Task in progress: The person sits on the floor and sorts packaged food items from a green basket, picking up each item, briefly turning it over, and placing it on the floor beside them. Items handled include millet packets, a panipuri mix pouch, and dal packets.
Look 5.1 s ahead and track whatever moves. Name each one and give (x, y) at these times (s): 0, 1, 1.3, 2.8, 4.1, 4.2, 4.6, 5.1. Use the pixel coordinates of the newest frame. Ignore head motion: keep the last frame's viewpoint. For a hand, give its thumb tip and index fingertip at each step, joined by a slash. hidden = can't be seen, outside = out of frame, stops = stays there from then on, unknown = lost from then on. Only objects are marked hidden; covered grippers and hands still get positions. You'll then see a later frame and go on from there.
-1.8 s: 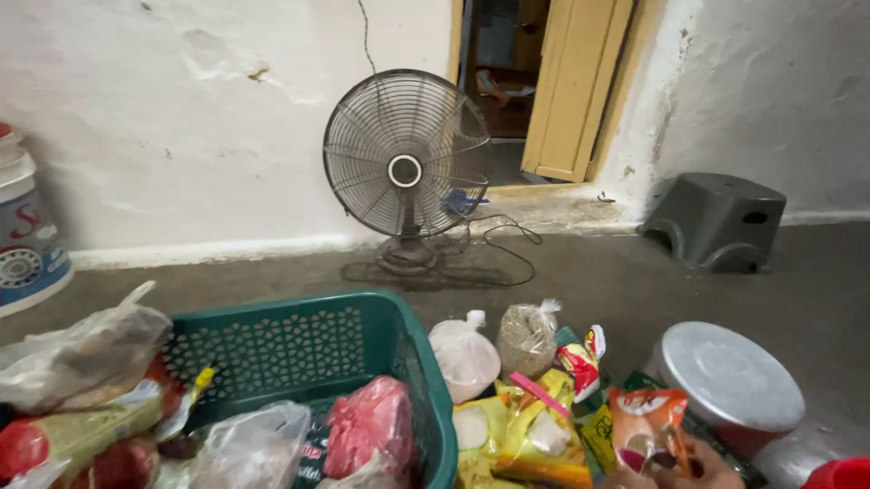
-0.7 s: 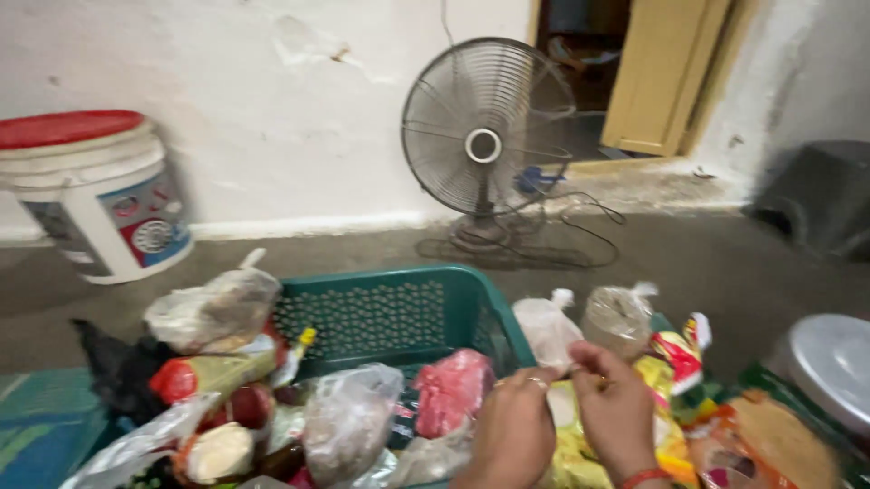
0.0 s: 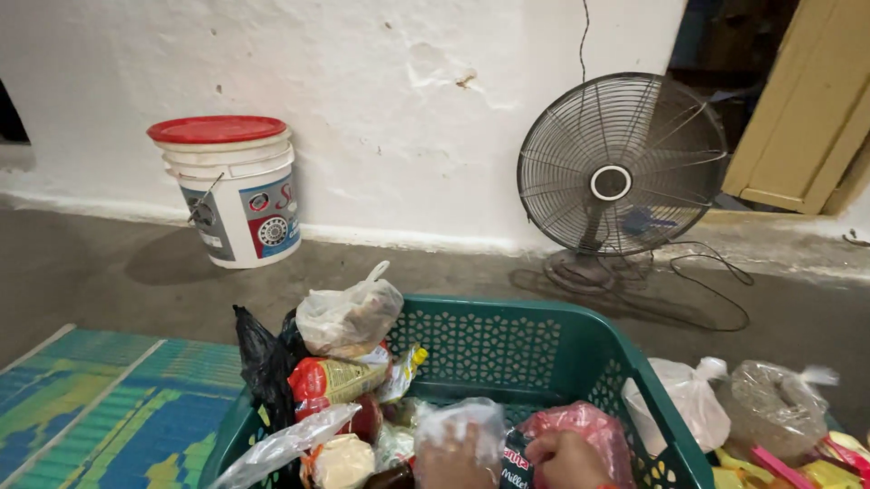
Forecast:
clear bag of brown grain: (458, 443) (459, 453) (488, 435) hidden (494, 412) (504, 406) (509, 409) (529, 426)
translucent outer plastic bag: (459, 429) (461, 440) (488, 428) (497, 414) (478, 450) (483, 454) (477, 456) hidden
left hand: (497, 476)/(489, 462) (450, 417)/(443, 414) (475, 410)/(479, 414) (449, 408)/(457, 380) (441, 409)/(442, 379) (446, 411)/(441, 379) (459, 426)/(460, 396) (468, 383)/(521, 400)
right hand: (546, 469)/(531, 457) (489, 452)/(494, 411) (485, 466)/(498, 396) (472, 431)/(469, 425) (528, 397)/(518, 386) (543, 396)/(532, 382) (558, 399)/(534, 386) (581, 412)/(562, 396)

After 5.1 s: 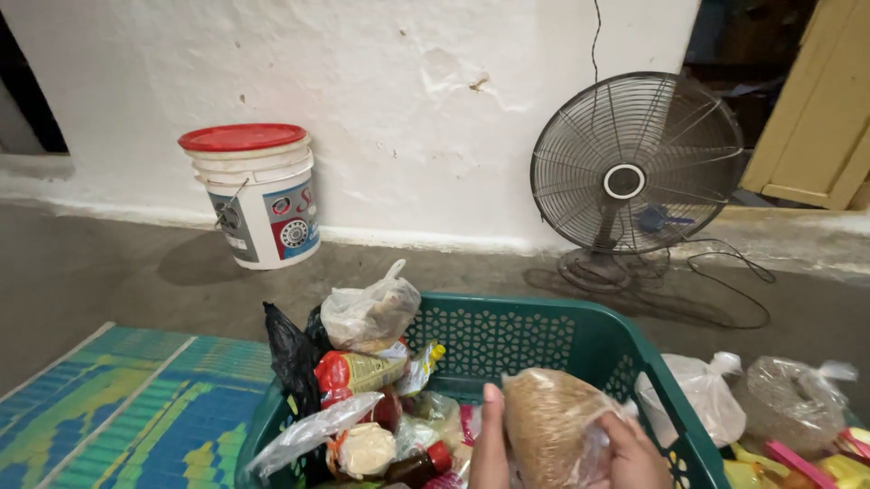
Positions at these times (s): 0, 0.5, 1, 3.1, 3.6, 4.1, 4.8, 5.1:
clear bag of brown grain: (555, 428) (501, 432) (511, 436) outside outside hidden hidden hidden
left hand: (494, 385)/(546, 402) (464, 422)/(499, 399) (463, 409)/(525, 392) unknown
right hand: (605, 415)/(585, 399) (496, 441)/(502, 400) (516, 448)/(523, 387) outside (813, 482)/(806, 469) (587, 416)/(580, 406) (523, 445)/(536, 413) (523, 425)/(530, 416)

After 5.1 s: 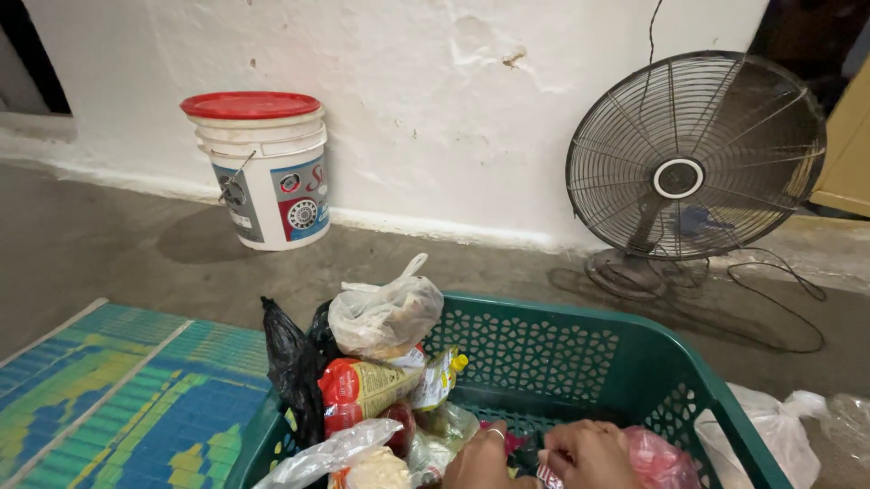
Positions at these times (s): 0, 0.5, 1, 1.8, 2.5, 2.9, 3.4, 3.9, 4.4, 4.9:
dark green foxtail millet packet: (533, 469) (543, 429) (535, 426) (535, 457) (534, 468) (534, 475) (522, 472) (559, 432) (529, 418) (551, 423)
left hand: (528, 484)/(497, 422) (546, 473)/(534, 438) (504, 408)/(514, 407) (516, 424)/(505, 437) (502, 410)/(485, 409) (515, 419)/(507, 407) (495, 405)/(505, 416) (554, 476)/(557, 432) (491, 399)/(498, 409) outside/(564, 416)
right hand: (545, 458)/(553, 447) (592, 390)/(592, 375) (580, 444)/(573, 436) (565, 412)/(547, 408) (574, 407)/(551, 414) (562, 423)/(555, 407) (579, 414)/(551, 416) (605, 406)/(580, 419) (541, 431)/(531, 411) (599, 416)/(588, 417)

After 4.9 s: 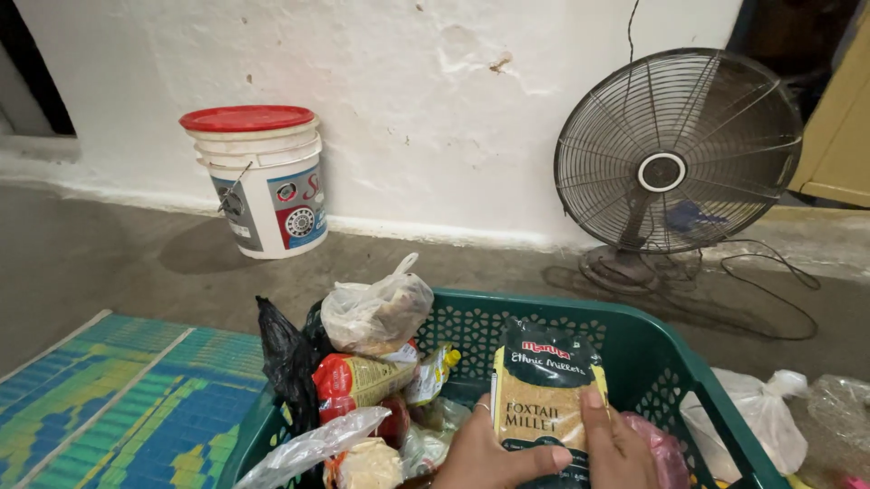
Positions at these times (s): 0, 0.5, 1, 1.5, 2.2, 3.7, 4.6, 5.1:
dark green foxtail millet packet: (549, 405) (523, 394) (535, 403) (521, 398) (590, 429) (622, 410) (646, 408) outside
left hand: (565, 462)/(556, 389) (518, 403)/(506, 378) (500, 395)/(502, 391) (532, 420)/(527, 389) (593, 456)/(592, 425) (602, 405)/(591, 402) (636, 424)/(582, 359) outside/(760, 476)
right hand: (591, 392)/(583, 396) (534, 426)/(542, 389) (576, 410)/(566, 398) (571, 415)/(561, 398) (620, 444)/(616, 426) (650, 423)/(638, 410) (683, 425)/(675, 413) outside

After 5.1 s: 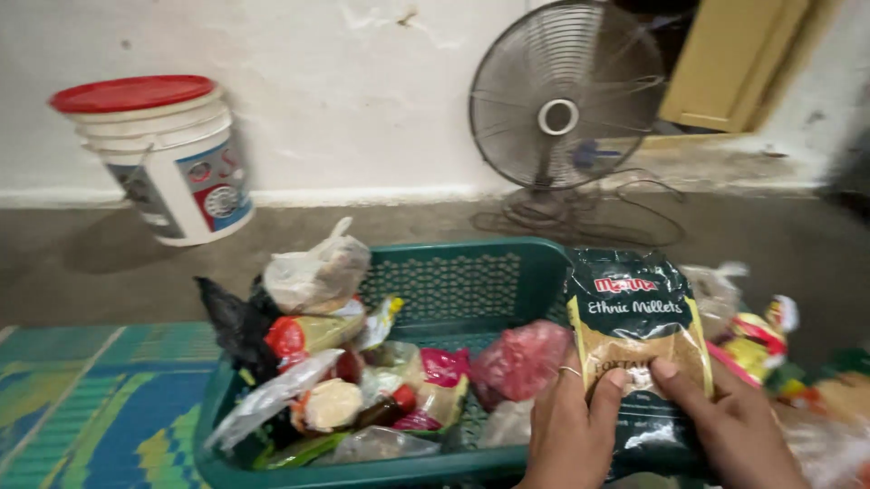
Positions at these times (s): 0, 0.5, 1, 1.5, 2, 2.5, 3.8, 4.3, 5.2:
dark green foxtail millet packet: (639, 360) outside outside outside outside hidden hidden hidden hidden
pink little millet packet: (436, 390) (436, 390) (436, 390) (436, 390) (436, 390) (436, 390) (445, 367) (461, 326) (473, 337)
left hand: (618, 375)/(600, 341) outside outside outside outside/(861, 441) (480, 370)/(478, 348) (420, 342)/(419, 334) (421, 322)/(398, 318) (469, 356)/(466, 328)
right hand: (666, 364)/(651, 350) outside outside outside outside (511, 372)/(503, 357) (452, 370)/(459, 380) (484, 312)/(487, 320) (479, 321)/(479, 311)

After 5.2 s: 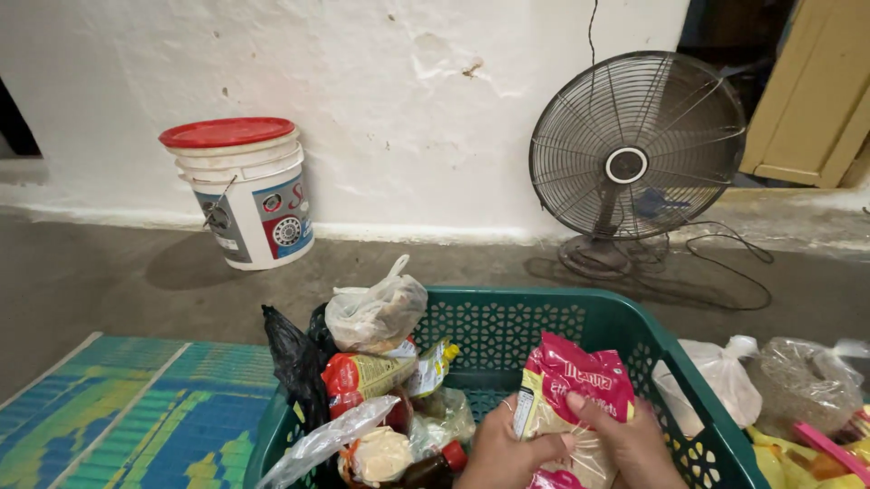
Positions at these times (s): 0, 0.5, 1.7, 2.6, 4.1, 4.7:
pink little millet packet: (572, 418) (559, 425) (551, 403) (530, 385) (529, 402) (543, 421)
left hand: (570, 445)/(561, 404) (567, 413)/(521, 402) (513, 386)/(523, 397) (475, 361)/(494, 392) (533, 385)/(519, 367) (542, 396)/(528, 384)
right hand: (577, 397)/(573, 382) (597, 373)/(575, 380) (583, 381)/(565, 384) (550, 392)/(538, 380) (543, 418)/(542, 396) (548, 397)/(543, 382)

